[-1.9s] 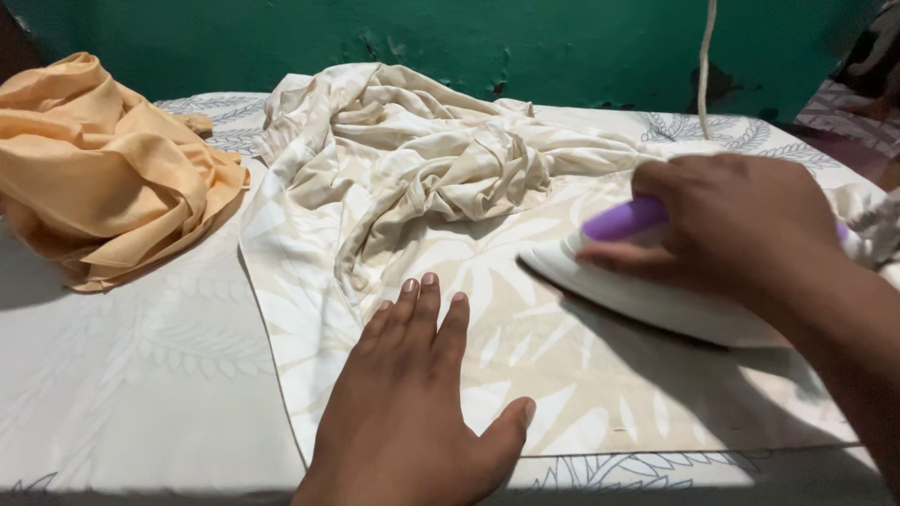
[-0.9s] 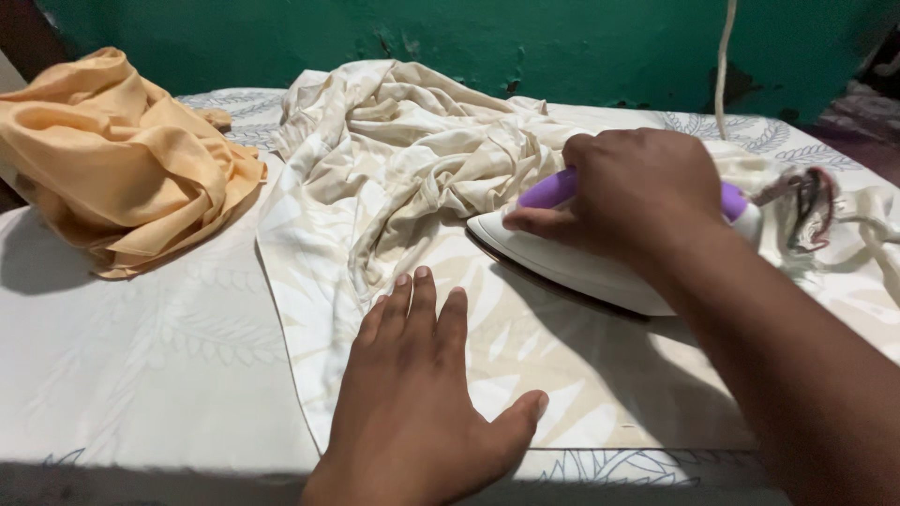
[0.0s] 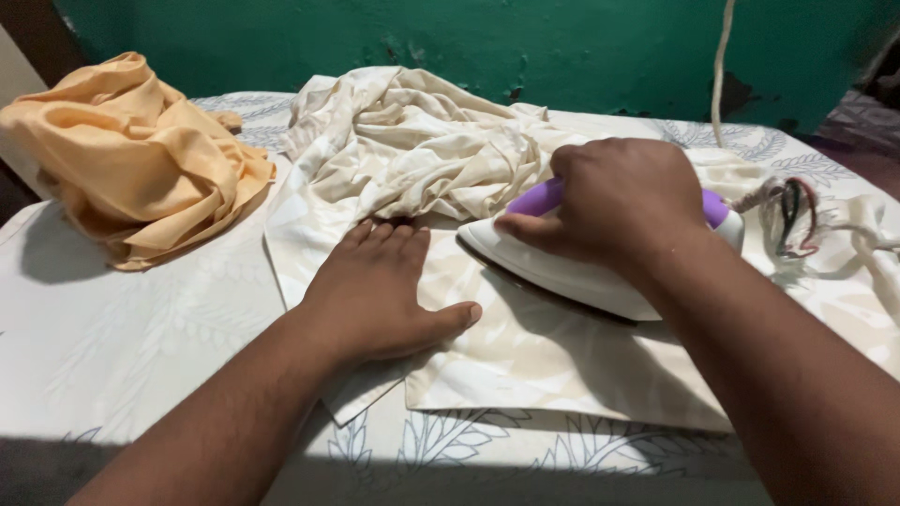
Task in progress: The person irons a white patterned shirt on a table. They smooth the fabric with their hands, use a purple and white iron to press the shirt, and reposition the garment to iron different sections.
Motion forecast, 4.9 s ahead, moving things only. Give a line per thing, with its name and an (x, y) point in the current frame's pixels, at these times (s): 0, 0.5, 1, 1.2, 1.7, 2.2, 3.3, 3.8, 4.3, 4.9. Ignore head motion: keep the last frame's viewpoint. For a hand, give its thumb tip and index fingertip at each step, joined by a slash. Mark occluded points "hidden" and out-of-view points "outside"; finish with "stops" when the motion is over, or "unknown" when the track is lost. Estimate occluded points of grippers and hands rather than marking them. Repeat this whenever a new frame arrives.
purple and white iron: (602, 261) (595, 284) (566, 269) (565, 280) (538, 275) (546, 257) (611, 296) (555, 278) (541, 254) (579, 267)
left hand: (472, 315)/(418, 228) (431, 354)/(414, 289) (428, 337)/(385, 320) (430, 337)/(382, 320) (420, 312)/(375, 289) (383, 279)/(370, 279) (418, 430)/(405, 404) (406, 409)/(387, 403) (415, 421)/(393, 365) (415, 415)/(371, 381)
right hand: (503, 234)/(574, 213) (502, 266)/(571, 236) (480, 260)/(545, 222) (475, 274)/(543, 233) (448, 263)/(516, 227) (450, 231)/(519, 204) (512, 276)/(587, 246) (467, 264)/(538, 234) (441, 227)/(519, 215) (488, 247)/(567, 233)

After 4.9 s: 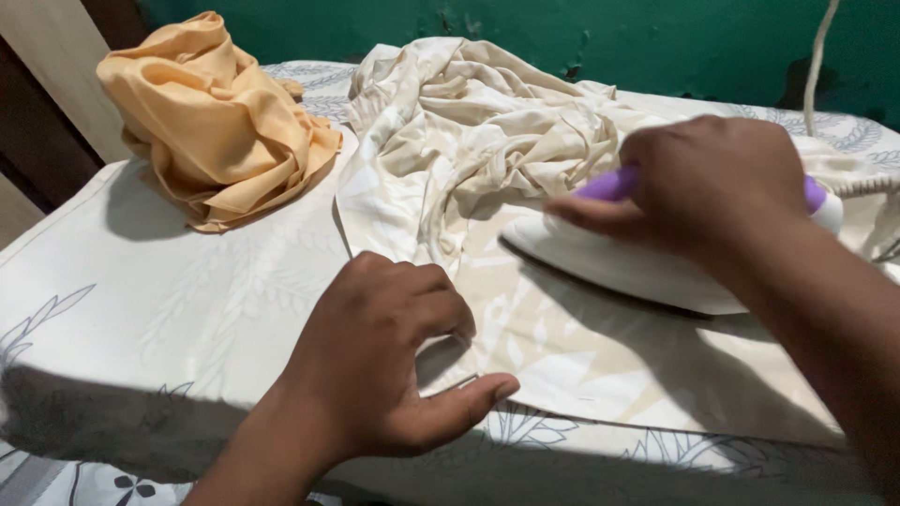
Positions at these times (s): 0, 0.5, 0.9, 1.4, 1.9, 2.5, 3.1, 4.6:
purple and white iron: (664, 253) (641, 267) (641, 230) (644, 245) (632, 250) (607, 257) (622, 233) (608, 255)
left hand: (497, 391)/(448, 353) (467, 281)/(441, 260) (481, 235)/(491, 215) (434, 254)/(454, 218) (436, 247)/(452, 220) (434, 233)/(445, 216) (433, 231)/(446, 212) (439, 251)/(427, 245)
right hand: (565, 226)/(650, 216) (546, 261)/(623, 220) (523, 183)/(622, 182) (546, 220)/(622, 193) (539, 246)/(614, 208) (511, 240)/(590, 211) (528, 213)/(607, 200) (511, 244)/(588, 212)

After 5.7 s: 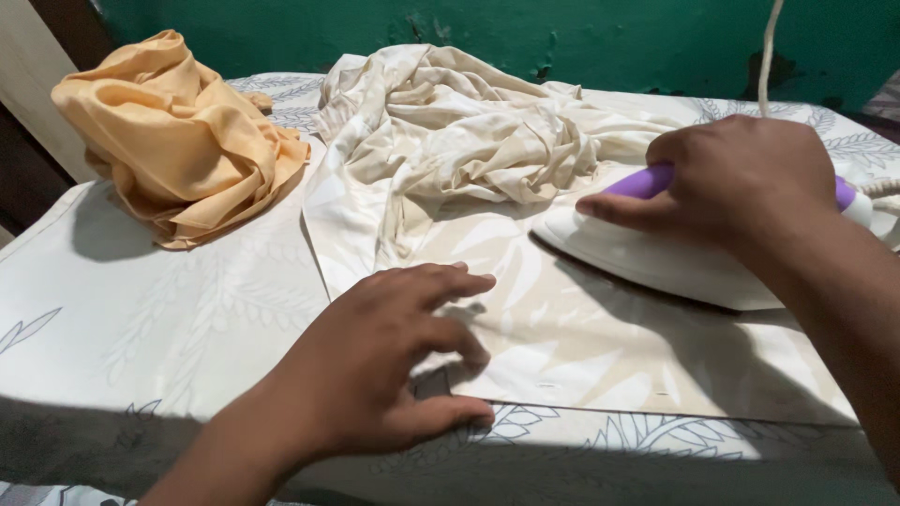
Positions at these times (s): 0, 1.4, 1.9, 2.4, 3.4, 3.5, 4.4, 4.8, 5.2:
purple and white iron: (692, 246) (720, 371) (615, 326) (629, 348) (568, 268) (573, 270) (582, 273) (597, 252) (622, 234)
left hand: (487, 416)/(465, 370) (476, 428)/(429, 419) (472, 422)/(408, 428) (416, 377)/(365, 384) (431, 364)/(383, 218) (430, 365)/(379, 215) (436, 368)/(399, 241) (428, 376)/(410, 277) (441, 371)/(420, 295)
right hand: (595, 220)/(673, 203) (640, 378)/(713, 330) (491, 301)/(586, 272) (524, 341)/(620, 301) (463, 251)/(543, 217) (487, 267)/(562, 236) (477, 262)/(556, 230) (491, 231)/(573, 212) (521, 205)/(595, 184)

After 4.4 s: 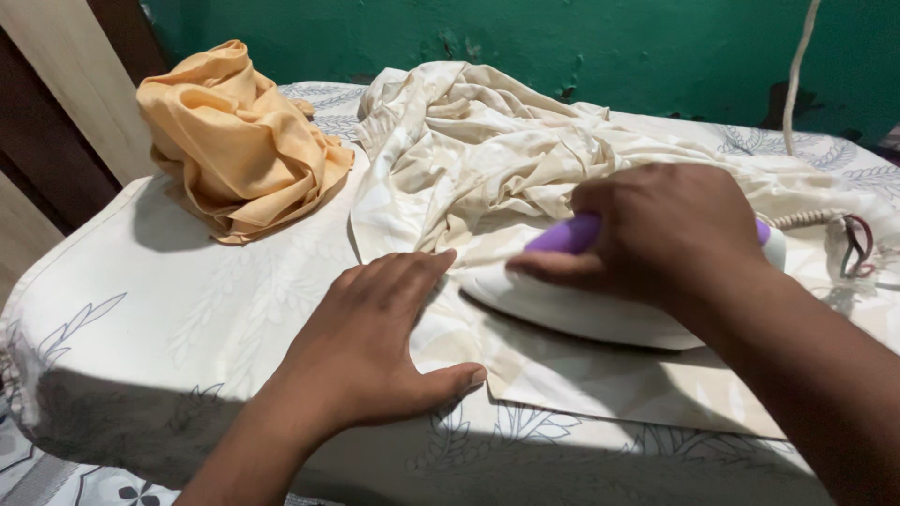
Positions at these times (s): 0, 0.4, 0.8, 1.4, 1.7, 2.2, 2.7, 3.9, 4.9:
purple and white iron: (622, 292) (635, 273) (661, 257) (694, 298) (686, 279) (658, 272) (631, 252) (661, 288) (717, 264)
left hand: (473, 376)/(443, 250) (466, 384)/(450, 285) (479, 380)/(461, 304) (523, 266)/(521, 209) (492, 308)/(498, 206) (458, 279)/(470, 221) (460, 272)/(449, 261) (455, 255)/(449, 241) (441, 275)/(472, 227)
right hand: (519, 276)/(595, 249) (531, 246)/(612, 233) (561, 223)/(634, 206) (601, 279)/(688, 255) (589, 251)/(665, 232) (569, 266)/(633, 232) (537, 229)/(615, 213) (564, 263)/(637, 246) (606, 220)/(692, 228)

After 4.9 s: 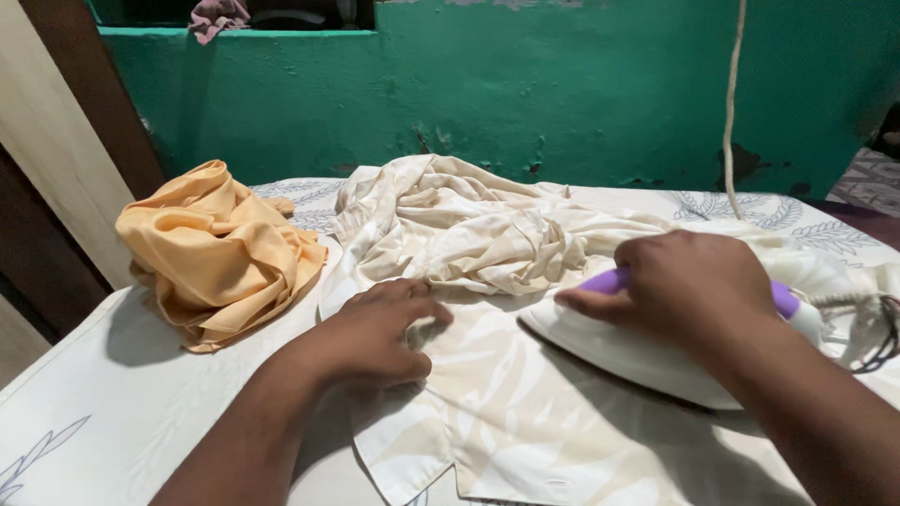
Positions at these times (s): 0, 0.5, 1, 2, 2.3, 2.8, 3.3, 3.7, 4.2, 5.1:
purple and white iron: (669, 344) (601, 364) (593, 362) (734, 390) (890, 361) outside outside outside outside outside
white and beige patterned shirt: (513, 302) (513, 302) (513, 302) (513, 302) (513, 302) (632, 323) (674, 291) (819, 336) stops
left hand: (417, 370)/(446, 319) (423, 371)/(433, 295) (426, 371)/(436, 291) (451, 366)/(441, 314) outside/(575, 456) (639, 437)/(634, 422) (502, 228)/(494, 207) outside outside outside/(827, 394)
right hand: (563, 309)/(644, 309) (506, 341)/(577, 323) (495, 334)/(569, 318) (624, 349)/(707, 336) (849, 252)/(858, 291) outside outside outside outside outside

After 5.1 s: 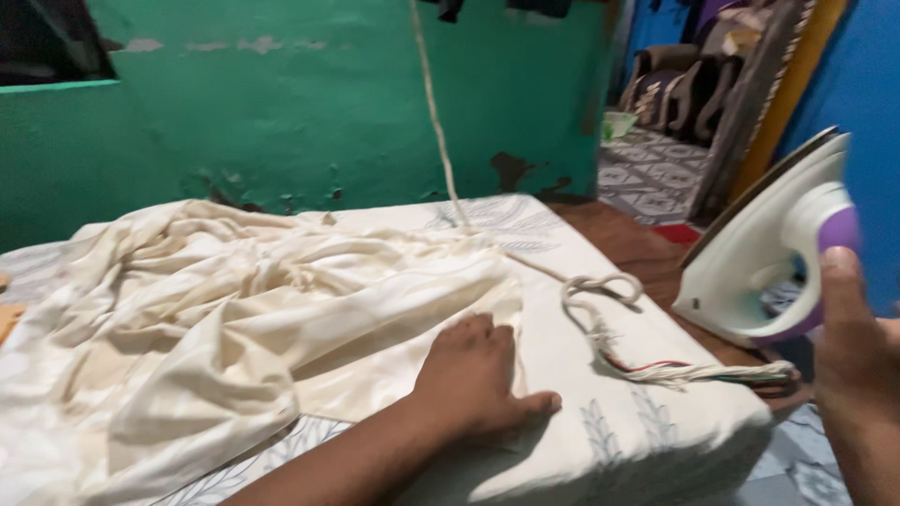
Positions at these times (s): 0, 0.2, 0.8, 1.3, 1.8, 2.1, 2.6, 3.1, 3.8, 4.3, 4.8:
white and beige patterned shirt: (267, 330) (267, 330) (182, 359) (116, 372) outside (205, 383) (157, 385) (169, 222) outside outside (58, 409)
left hand: (549, 405)/(497, 349) (501, 456)/(457, 410) outside/(186, 372) outside/(113, 490) outside (27, 471)/outside (113, 470)/(98, 456) outside (24, 293)/(3, 202) outside (35, 271)/(33, 238)
right hand: (813, 262)/(852, 267) (633, 337)/(661, 323) (500, 421)/(495, 406) (445, 373)/(446, 335) (218, 400)/(207, 369) (228, 338)/(259, 292) (281, 248)/(292, 243) outside outside (173, 399)/(147, 323) (295, 229)/(307, 230)

